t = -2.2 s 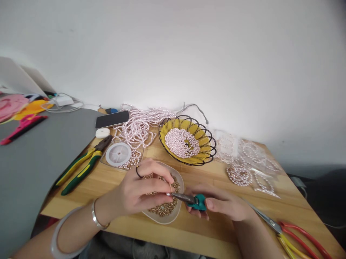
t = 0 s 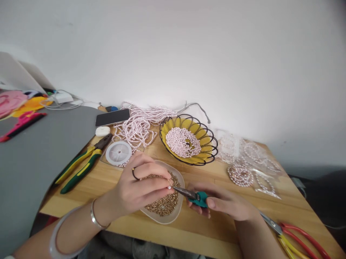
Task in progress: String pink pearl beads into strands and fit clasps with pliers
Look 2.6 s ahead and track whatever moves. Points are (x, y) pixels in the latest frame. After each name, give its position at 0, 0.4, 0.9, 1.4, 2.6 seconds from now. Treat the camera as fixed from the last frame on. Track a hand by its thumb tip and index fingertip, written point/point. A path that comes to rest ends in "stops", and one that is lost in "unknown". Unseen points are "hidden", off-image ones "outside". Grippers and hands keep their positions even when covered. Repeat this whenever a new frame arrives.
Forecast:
teal-handled needle-nose pliers: (197, 197) (200, 198) (198, 200) (196, 199) (200, 203)
pink pearl bead piece with metal fitting: (169, 187) (174, 191) (171, 195) (168, 192) (170, 199)
left hand: (174, 190)/(170, 188) (180, 204)/(179, 189) (180, 203)/(179, 193) (175, 196)/(172, 195) (176, 206)/(175, 203)
right hand: (205, 203)/(188, 203) (210, 205)/(190, 203) (209, 206)/(190, 207) (207, 206)/(187, 204) (211, 209)/(197, 213)

